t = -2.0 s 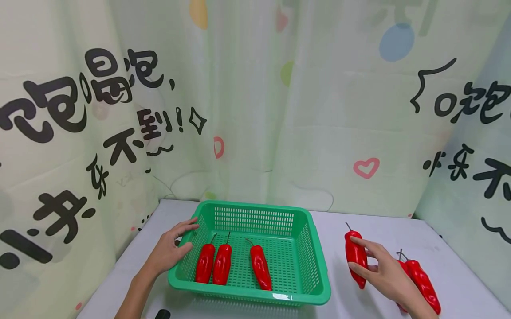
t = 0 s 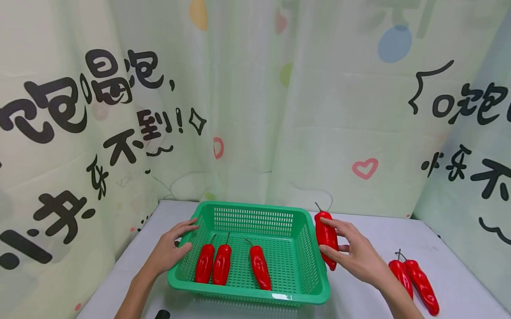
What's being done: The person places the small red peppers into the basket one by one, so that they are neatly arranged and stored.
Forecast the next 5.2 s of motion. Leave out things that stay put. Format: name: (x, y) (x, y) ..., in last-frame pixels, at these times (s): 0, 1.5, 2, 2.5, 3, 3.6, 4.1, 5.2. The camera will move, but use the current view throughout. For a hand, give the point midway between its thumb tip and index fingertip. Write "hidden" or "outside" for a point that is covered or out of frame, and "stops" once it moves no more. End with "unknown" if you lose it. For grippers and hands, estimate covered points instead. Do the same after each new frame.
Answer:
small red pepper: (326, 238) (301, 237) (295, 239) (287, 241) (279, 247) (269, 255) (260, 259) (238, 266)
right hand: (326, 232) (301, 233) (294, 234) (286, 237) (278, 242) (268, 250) (261, 252) (253, 255)

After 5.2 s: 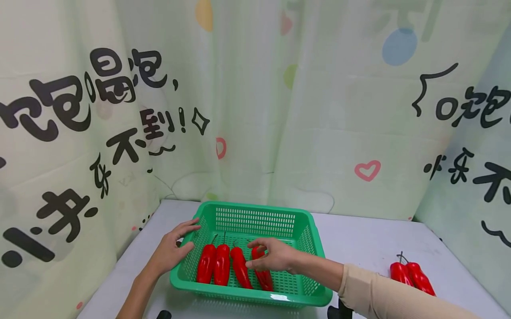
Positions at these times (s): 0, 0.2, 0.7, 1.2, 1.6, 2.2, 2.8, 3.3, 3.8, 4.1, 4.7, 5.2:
right hand: (254, 255) (255, 255) (257, 250) (264, 249) (268, 249) (277, 248) (285, 243) (300, 237) (314, 236) (325, 234) (342, 238) (355, 237)

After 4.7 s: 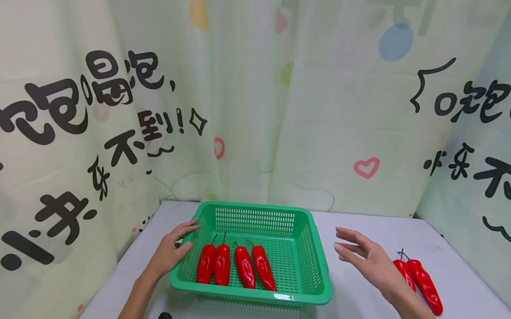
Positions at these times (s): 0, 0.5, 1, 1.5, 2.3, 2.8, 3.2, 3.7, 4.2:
small red pepper: (405, 275) (405, 275) (405, 275) (405, 275) (405, 275) (405, 275) (402, 283) (398, 282) (394, 280)
right hand: (341, 236) (355, 235) (369, 238) (385, 241) (398, 248) (402, 259) (401, 266) (398, 272) (396, 274)

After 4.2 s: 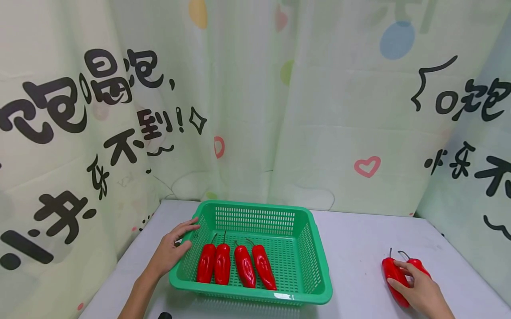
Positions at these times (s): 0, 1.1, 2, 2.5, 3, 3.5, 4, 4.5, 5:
small red pepper: (395, 281) (388, 264) (371, 248) (362, 241) (354, 237) (343, 234) (329, 232) (317, 233) (306, 238)
right hand: (396, 273) (389, 253) (372, 236) (364, 231) (357, 227) (345, 223) (332, 222) (318, 224) (306, 229)

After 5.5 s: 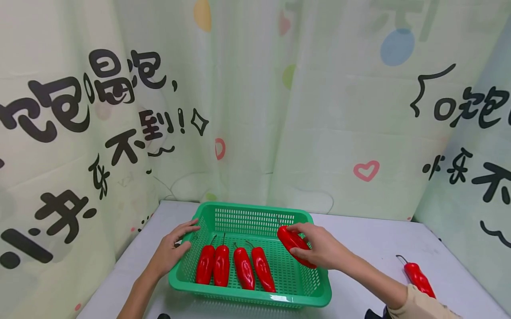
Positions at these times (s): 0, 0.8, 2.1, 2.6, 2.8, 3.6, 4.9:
small red pepper: (296, 246) (285, 260) (275, 271) (281, 273) stops
right hand: (295, 240) (285, 257) (277, 266) (277, 257) (278, 249) (285, 238) (302, 237)

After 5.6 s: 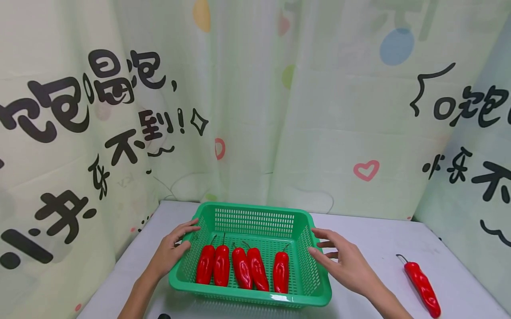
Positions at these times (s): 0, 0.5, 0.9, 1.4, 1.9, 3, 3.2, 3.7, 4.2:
right hand: (315, 238) (325, 240) (332, 243) (339, 246) (347, 246) (368, 248) (372, 249) (384, 251) (395, 252)

